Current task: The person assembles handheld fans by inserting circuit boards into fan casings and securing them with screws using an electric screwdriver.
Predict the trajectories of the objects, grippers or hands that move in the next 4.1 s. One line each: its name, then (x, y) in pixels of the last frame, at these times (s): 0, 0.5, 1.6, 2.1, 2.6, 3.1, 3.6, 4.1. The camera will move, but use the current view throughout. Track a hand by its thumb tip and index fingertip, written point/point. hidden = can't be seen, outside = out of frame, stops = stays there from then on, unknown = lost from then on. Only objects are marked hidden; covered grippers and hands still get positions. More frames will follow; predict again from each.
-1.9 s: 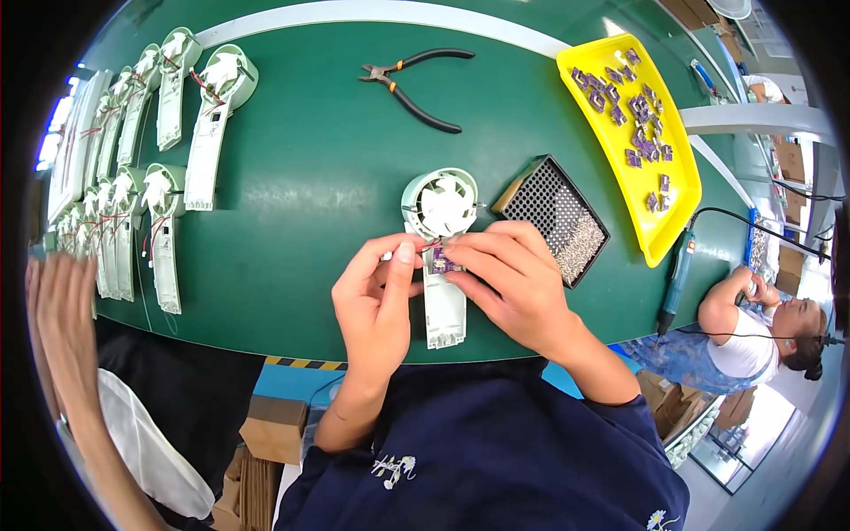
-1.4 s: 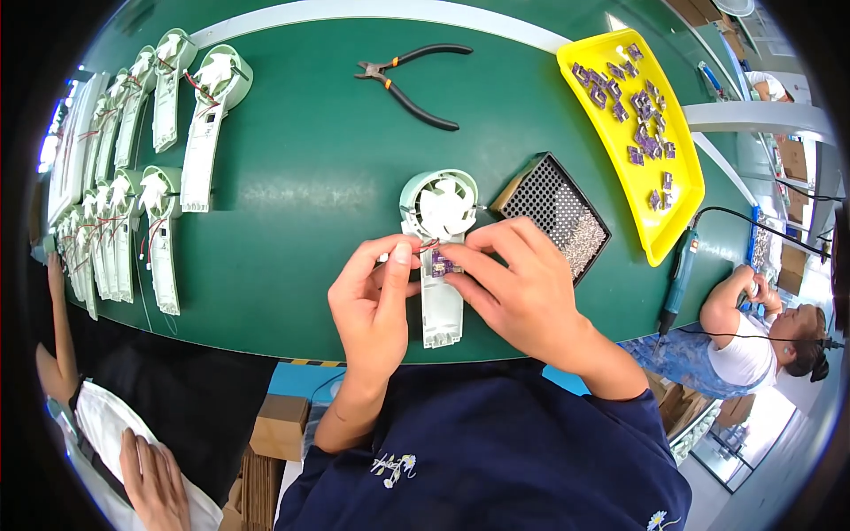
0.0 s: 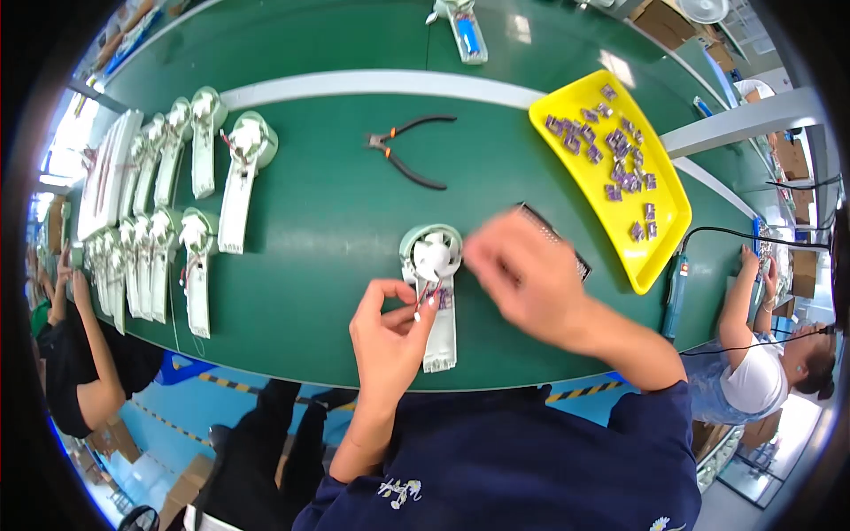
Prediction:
pale green fan casing: (434, 288) (441, 295) (450, 304) (450, 296) (449, 295) (440, 296) (438, 288) (428, 290)
teal electric screwdriver: (676, 295) hidden (729, 340) (649, 320) (647, 313) (638, 316) (618, 307) (548, 351)
small purple circuit board: (440, 297) (428, 299) (434, 314) (439, 315) (436, 314) (430, 314) (435, 306) (434, 302)
left hand: (431, 302)/(411, 295) (421, 301)/(399, 294) (428, 312)/(406, 313) (428, 317)/(404, 311) (429, 317)/(403, 311) (426, 317)/(400, 311) (428, 309)/(406, 300) (426, 303)/(403, 295)
right hand: (475, 253)/(477, 249) (671, 205)/(660, 195) (759, 377)/(765, 294) (692, 436)/(742, 286) (684, 412)/(720, 273) (673, 413)/(714, 274) (600, 342)/(698, 256) (608, 468)/(698, 325)

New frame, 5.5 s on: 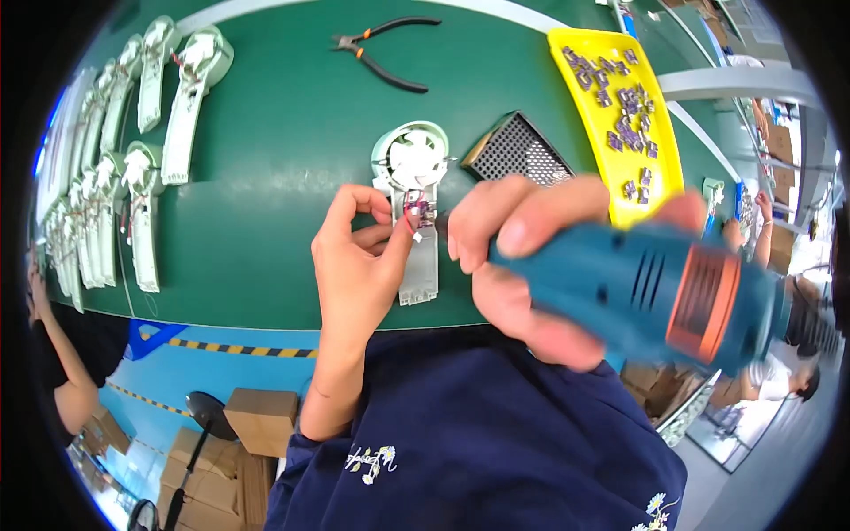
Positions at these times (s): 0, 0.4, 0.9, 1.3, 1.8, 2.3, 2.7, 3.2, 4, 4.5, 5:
pale green fan casing: (414, 202) (409, 200) (393, 190) outside outside outside outside outside outside hidden hidden
pale green fan casing: (190, 97) (190, 97) (190, 97) (190, 97) (190, 97) (186, 101) (183, 105) (173, 106) (388, 202) (403, 200) (417, 200)
teal electric screwdriver: (624, 285) (697, 259) (681, 244) (681, 232) (725, 223) (701, 234) (681, 253) (691, 245) (666, 230) (669, 245) (669, 245)
small purple circuit board: (420, 212) (414, 211) (401, 196) outside hidden hidden hidden hidden hidden hidden hidden
small purple circuit board: (630, 190) (630, 190) (630, 190) (630, 190) (630, 190) (630, 190) (630, 190) (630, 190) (630, 190) (555, 201) (445, 223)
left hand: (407, 216)/(383, 212) (392, 215)/(394, 173) (376, 185)/(381, 167) outside outside outside (189, 105)/(169, 70) (163, 113)/(166, 103) (358, 196)/(362, 181) (370, 210)/(374, 193) (392, 211)/(398, 200)
right hand: (645, 420)/(764, 273) (727, 296)/(733, 227) (696, 264)/(694, 212) (691, 251)/(685, 207) (720, 250)/(687, 210) (720, 252)/(712, 198) (699, 271)/(696, 211) (707, 256)/(701, 216) (650, 229)/(681, 227) (626, 198)/(628, 181) (451, 235)/(444, 199)

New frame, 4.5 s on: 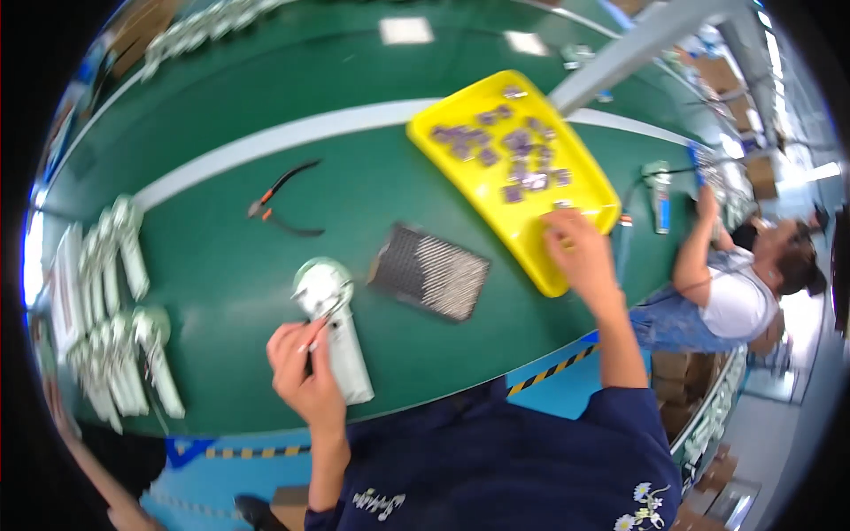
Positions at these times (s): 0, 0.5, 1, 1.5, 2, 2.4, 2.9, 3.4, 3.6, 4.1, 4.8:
pale green fan casing: (335, 323) (354, 317) (359, 320) (357, 319) (359, 324) (355, 322) stops
small purple circuit board: (466, 276) (365, 331) (378, 315) (351, 331) stops
left hand: (318, 333)/(315, 321) (332, 331)/(335, 321) (332, 331)/(337, 319) (328, 328)/(332, 320) (329, 328)/(332, 322) (332, 331)/(334, 328) (330, 331)/(333, 327) (329, 330)/(333, 327) (328, 332)/(331, 328) (352, 339)/(336, 319) (349, 336)/(336, 321)
right hand: (554, 235)/(550, 218) (375, 340)/(360, 315) (386, 325)/(371, 302) (362, 341)/(348, 314) (367, 344)/(353, 320) (362, 344)/(351, 316) (366, 348)/(353, 321) (367, 343)/(354, 322) (366, 344)/(355, 325) (368, 340)/(354, 319) (490, 284)/(501, 258)

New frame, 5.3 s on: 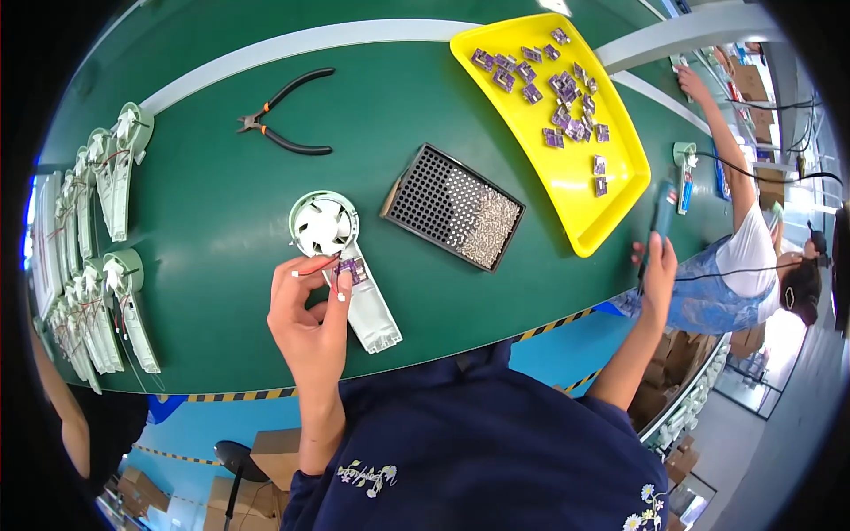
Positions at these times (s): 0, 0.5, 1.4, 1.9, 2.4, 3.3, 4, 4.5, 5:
pale green fan casing: (345, 265) (345, 265) (348, 263) (353, 258) (354, 259) (358, 254) (344, 252) (349, 245) (325, 238)
teal electric screwdriver: (659, 232) (667, 248) (621, 260) (571, 365) (560, 341) (537, 335) (684, 241) (644, 230) (637, 206)
small purple circuit board: (352, 271) (352, 270) (355, 271) (358, 267) (362, 268) (363, 262) (351, 262) (355, 252) (329, 242)
left hand: (344, 276)/(331, 260) (344, 276)/(330, 265) (346, 277)/(331, 258) (351, 272)/(338, 251) (359, 272)/(343, 252) (358, 265)/(343, 248) (342, 275)/(320, 226) (345, 256)/(349, 240) (304, 229)/(308, 218)
right hand: (655, 235)/(647, 232) (680, 302)/(678, 181) (597, 356)/(577, 217) (484, 495)/(571, 406) (488, 481)/(634, 407) (434, 419)/(402, 293) (707, 240)/(697, 229) (662, 218)/(655, 212) (632, 206)/(653, 201)

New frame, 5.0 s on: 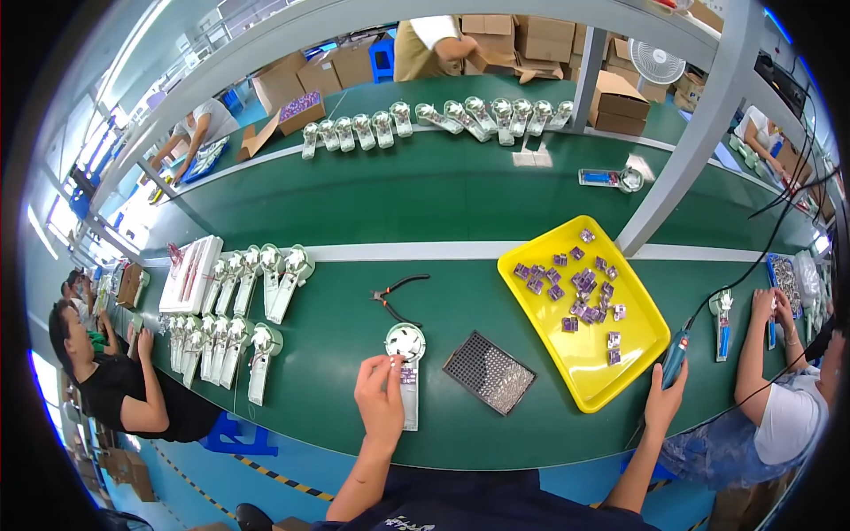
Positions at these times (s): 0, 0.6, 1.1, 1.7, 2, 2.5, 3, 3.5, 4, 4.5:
pale green fan casing: (406, 372) (424, 115) hidden hidden hidden hidden hidden hidden hidden hidden
pale green fan casing: (260, 361) (260, 361) (260, 361) (260, 361) (260, 361) (260, 361) (265, 355) (270, 359) (272, 348) (370, 388)
teal electric screwdriver: (672, 365) (676, 379) (678, 372) (674, 379) (679, 370) (685, 353) (698, 349) (684, 352) (669, 365) (670, 374)
small purple circuit board: (614, 357) (614, 357) (614, 357) (614, 357) (614, 357) (614, 357) (614, 357) (614, 357) (614, 357) (594, 378)
left hand: (395, 363)/(399, 358) (415, 99)/(415, 102) (421, 92)/(423, 95) (436, 104)/(431, 93) (425, 122)/(422, 106) (233, 325)/(232, 313) (269, 365)/(265, 343) (260, 354)/(263, 350) (259, 344)/(259, 340) (353, 384)/(352, 381)
right hand: (661, 366)/(686, 356) (664, 380)/(685, 375) (658, 383)/(685, 375) (658, 381)/(684, 377) (667, 371)/(690, 365) (673, 357)/(687, 350) (687, 352)/(695, 346) (669, 355)/(686, 350) (652, 368)/(676, 351) (604, 375)/(596, 365)

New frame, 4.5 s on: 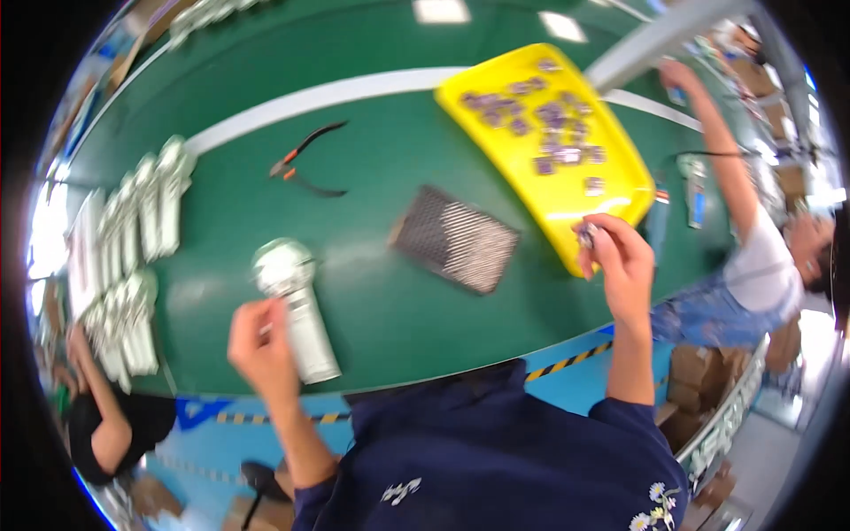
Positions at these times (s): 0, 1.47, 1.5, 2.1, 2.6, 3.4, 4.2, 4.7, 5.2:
pale green fan casing: (297, 305) (356, 305) stops
teal electric screwdriver: (656, 228) (656, 228) (656, 228) (656, 228) (656, 228) (659, 219) (597, 280) (582, 269) (564, 344)
small purple circuit board: (586, 235) (367, 313) (368, 313) (361, 314) stops
left hand: (276, 304)/(274, 301) (346, 307)/(343, 306) (346, 308)/(343, 306) (343, 308)/(340, 308) (358, 317)/(347, 308) (348, 319)/(337, 312) (348, 319)/(336, 312) (348, 318)/(337, 313) (354, 315)/(344, 310)
right hand: (599, 232)/(585, 220) (382, 325)/(362, 301) (384, 323)/(364, 300) (378, 322)/(359, 304) (376, 322)/(358, 304) (645, 225)/(668, 219) (601, 376)/(582, 220) (546, 348)/(559, 211) (613, 451)/(607, 256)

